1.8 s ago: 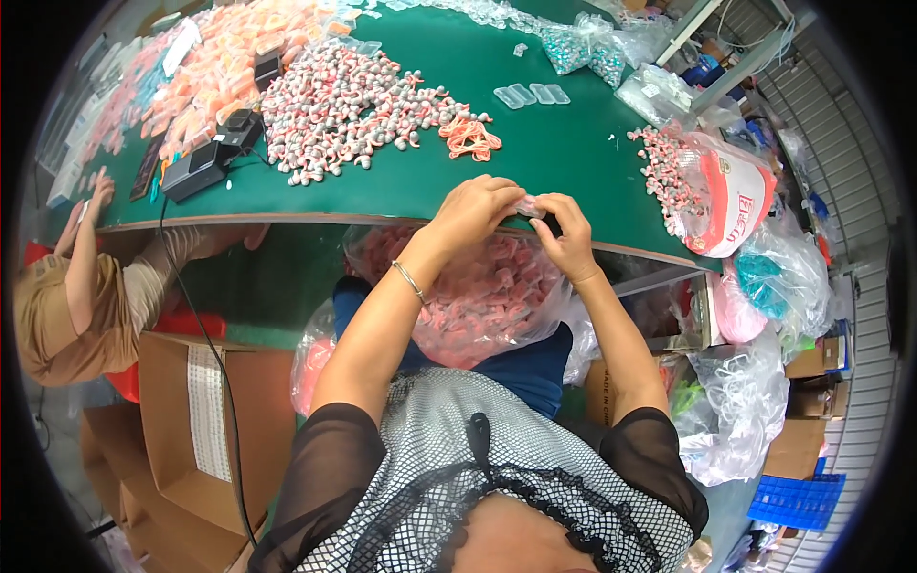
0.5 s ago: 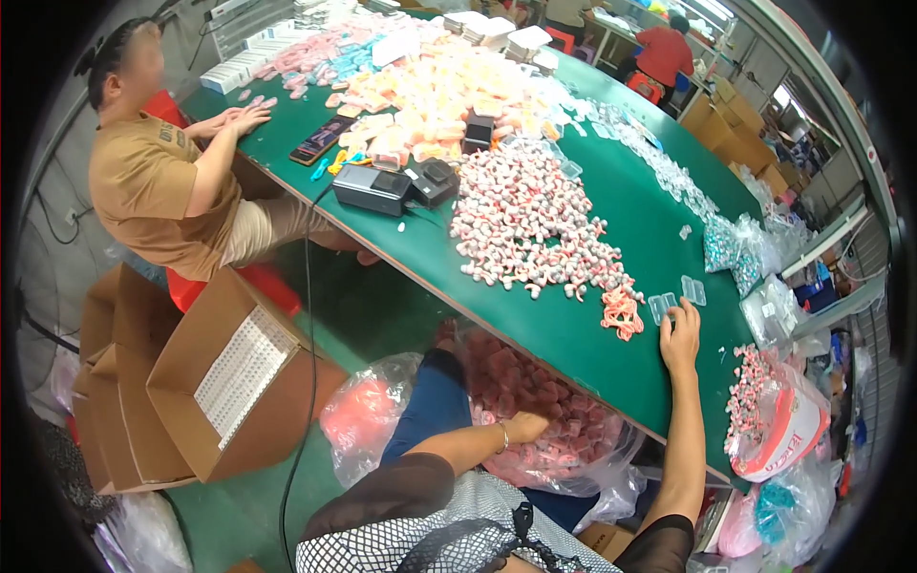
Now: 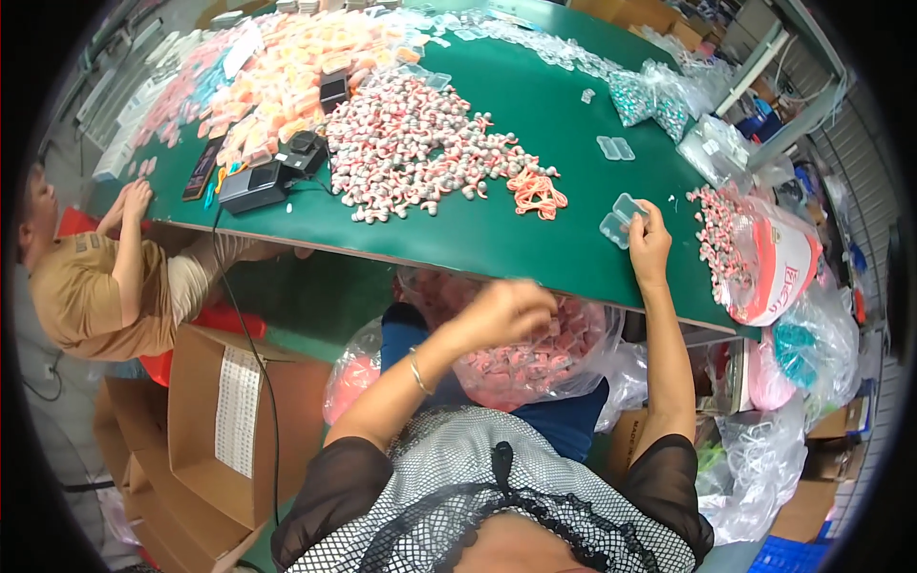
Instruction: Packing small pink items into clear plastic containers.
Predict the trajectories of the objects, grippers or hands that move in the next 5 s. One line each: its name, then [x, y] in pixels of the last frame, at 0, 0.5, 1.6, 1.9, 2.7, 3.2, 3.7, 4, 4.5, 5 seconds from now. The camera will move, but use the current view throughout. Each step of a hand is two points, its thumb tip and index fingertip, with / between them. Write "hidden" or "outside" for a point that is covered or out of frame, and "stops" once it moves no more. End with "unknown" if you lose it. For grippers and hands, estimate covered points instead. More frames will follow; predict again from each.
clear hinged plastic case: [622, 221] [589, 255] stops
bundled pink cord: hidden hidden hidden hidden hidden hidden [567, 197] [593, 240] [579, 260] [586, 262]
pink and grey nose clip: hidden hidden [502, 227] [537, 242] [583, 270] stops
left hand: [543, 318]/[548, 307] [472, 198]/[472, 194] [501, 228]/[502, 222] [535, 241]/[533, 232] [581, 273]/[577, 261] [580, 284]/[580, 253] stops
right hand: [632, 213]/[636, 200] [616, 243]/[618, 236] [640, 251]/[639, 240] [641, 250]/[641, 245] [593, 273]/[596, 266] [563, 193]/[557, 181] [574, 202]/[577, 200] [607, 244]/[603, 238] [601, 271]/[593, 259] [599, 242]/[593, 231]

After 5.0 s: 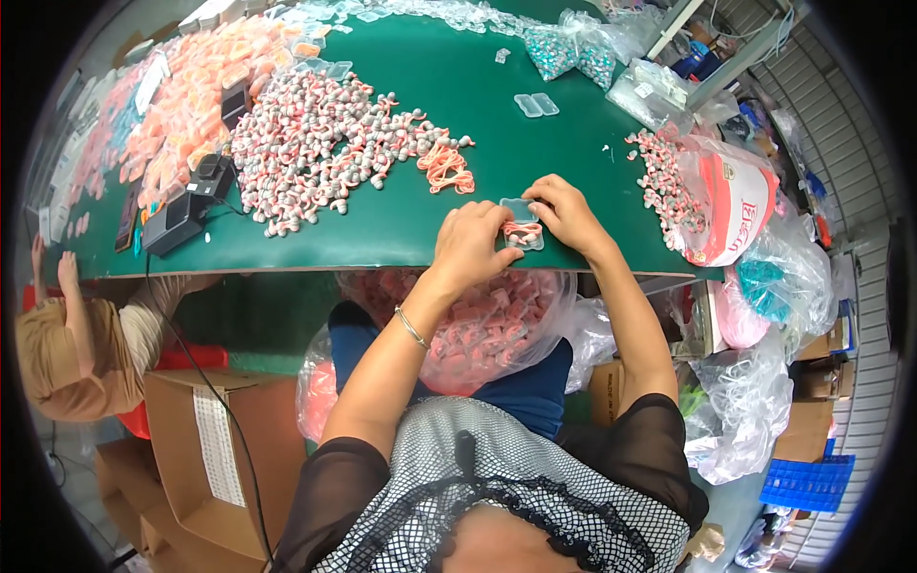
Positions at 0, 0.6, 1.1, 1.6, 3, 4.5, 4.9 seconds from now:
clear hinged plastic case: [521, 225] [524, 235] [521, 234] [520, 233] [515, 252] [488, 246] [494, 260]
left hand: [515, 254]/[507, 222] [515, 249]/[504, 220] [506, 234]/[498, 232] [509, 246]/[505, 237] [507, 263]/[507, 245] [476, 259]/[486, 236] [485, 275]/[499, 251]
right hand: [534, 204]/[526, 194] [543, 234]/[544, 223] [538, 236]/[542, 229] [537, 239]/[540, 234] [520, 261]/[520, 239] [489, 265]/[492, 230] [494, 276]/[498, 245]

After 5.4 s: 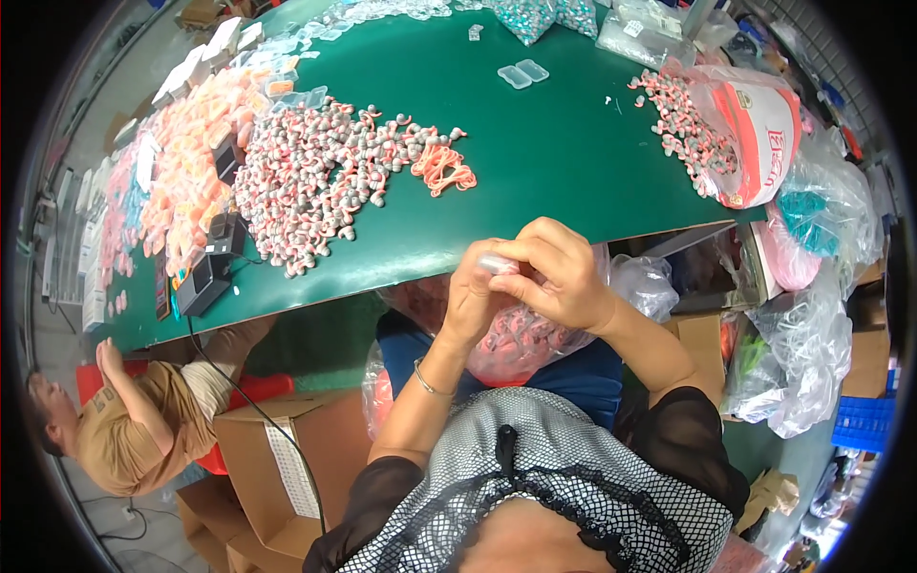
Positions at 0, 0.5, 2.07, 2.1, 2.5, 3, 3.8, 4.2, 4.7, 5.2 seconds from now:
clear hinged plastic case: [523, 73] [523, 73] [537, 205] [538, 204] [532, 210] stops
pink and grey earplug: hidden hidden hidden hidden hidden [605, 161] [590, 165] [575, 178] [566, 183] [566, 185]
left hand: [475, 273]/[509, 248] [455, 242]/[499, 239] [450, 183]/[449, 178] [448, 182]/[448, 179] [396, 190]/[394, 179] [379, 184]/[376, 182] [394, 204]/[391, 201] [401, 209]/[396, 204] [469, 208]/[458, 201] [419, 192]/[413, 172]
right hand: [496, 285]/[499, 251] [501, 257]/[495, 242] [564, 198]/[552, 193] [565, 198]/[551, 193] [655, 127]/[653, 122] [614, 159]/[607, 154] [591, 166]/[594, 161] [579, 179]/[579, 174] [573, 183]/[576, 178] [544, 197]/[536, 192]

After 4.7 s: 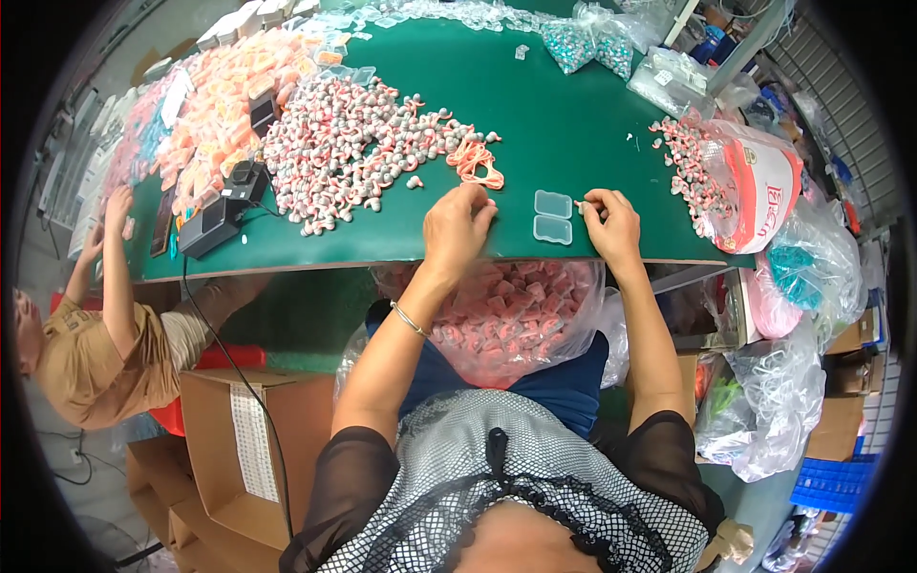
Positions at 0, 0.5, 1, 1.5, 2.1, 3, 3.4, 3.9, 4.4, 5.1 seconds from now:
bundled pink cord: hidden hidden hidden hidden hidden [519, 172] [553, 214] [549, 229] stops
pink and grey nose clip: hidden hidden [537, 219] [551, 231] [550, 235] [556, 234] [556, 232] hidden hidden hidden
left hand: [490, 207]/[482, 198] [450, 181]/[449, 161] [535, 219]/[530, 212] [545, 243]/[543, 224] [546, 247]/[542, 230] [551, 249]/[548, 224] [549, 247]/[542, 212] [548, 248]/[541, 219] [550, 245]/[544, 219] [552, 244]/[545, 210]
right hand: [587, 205]/[590, 200] [561, 209]/[555, 204] [559, 227]/[567, 224] [565, 233]/[566, 228] [565, 234]/[568, 228] [532, 175]/[533, 171] [572, 225]/[569, 213] [571, 231]/[567, 225] [571, 226]/[569, 222] [570, 210]/[571, 199]

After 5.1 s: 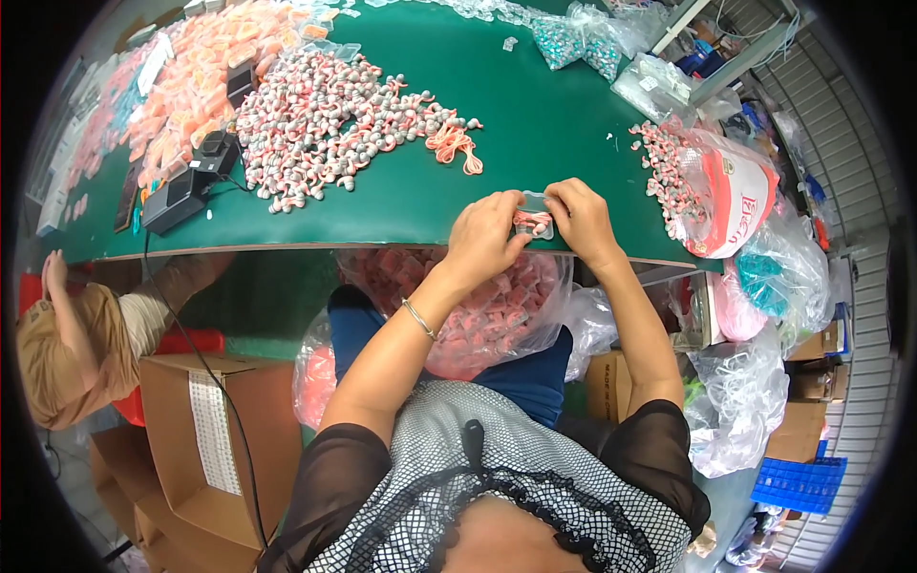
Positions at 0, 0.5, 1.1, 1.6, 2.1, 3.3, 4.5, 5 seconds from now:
clear hinged plastic case: [533, 216] [530, 220] [530, 221] [530, 224] [515, 258] hidden hidden hidden
left hand: [528, 236]/[523, 201] [516, 224]/[510, 213] [521, 246]/[518, 221] [514, 253]/[518, 214] [508, 265]/[505, 246] [441, 225]/[443, 213] [452, 230]/[451, 213] [451, 224]/[448, 209]
right hand: [547, 204]/[550, 193] [548, 231]/[549, 221] [546, 233]/[547, 222] [542, 239]/[543, 229] [521, 262]/[523, 244] [359, 56]/[345, 50] [326, 50]/[335, 52] [338, 47]/[331, 46]

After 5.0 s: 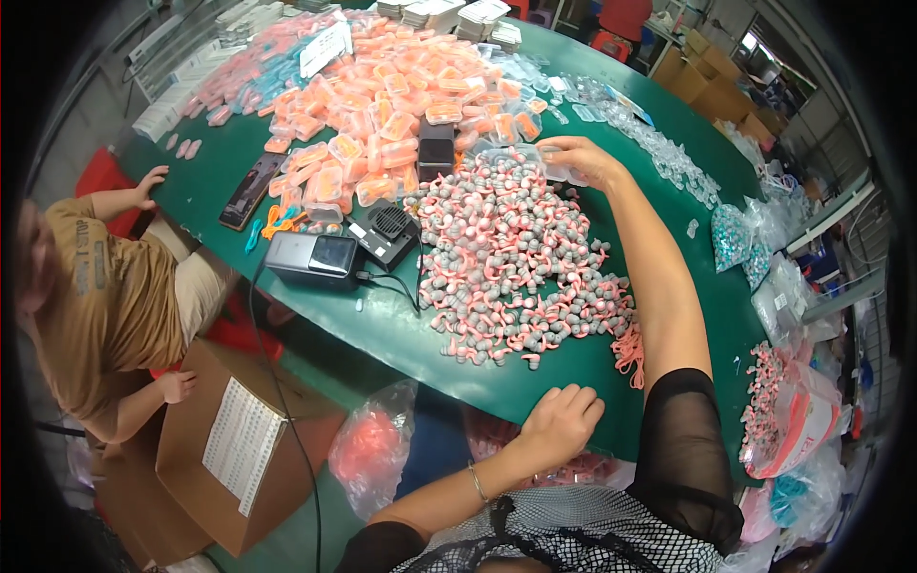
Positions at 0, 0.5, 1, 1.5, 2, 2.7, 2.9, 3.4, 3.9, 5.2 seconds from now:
clear hinged plastic case: [560, 169] [608, 231] [614, 294] [682, 317] [684, 375] [651, 426] stops
clear hinged plastic case: hidden hidden [600, 271] [672, 277] [666, 349] [678, 369] stops
clear hinged plastic case: [530, 158] [572, 193] [602, 228] stops
bundled pink cord: hidden hidden hidden [637, 370] [636, 373] [632, 402] stops
left hand: [592, 418]/[597, 406] [593, 416]/[595, 407] [582, 360]/[583, 352] [598, 368]/[602, 359] [628, 375]/[620, 364] [607, 380]/[607, 369] [562, 348]/[566, 337] [506, 339]/[516, 328] [542, 370]/[541, 354] [629, 436]/[638, 413]
right hand: [542, 159]/[531, 150] [592, 210]/[585, 195] [609, 278]/[612, 266] [684, 278]/[681, 270] [693, 339]/[685, 329] [662, 391]/[665, 386] [700, 398]/[699, 394] [721, 408]/[721, 404] [745, 378]/[744, 373] [657, 413]/[659, 405]

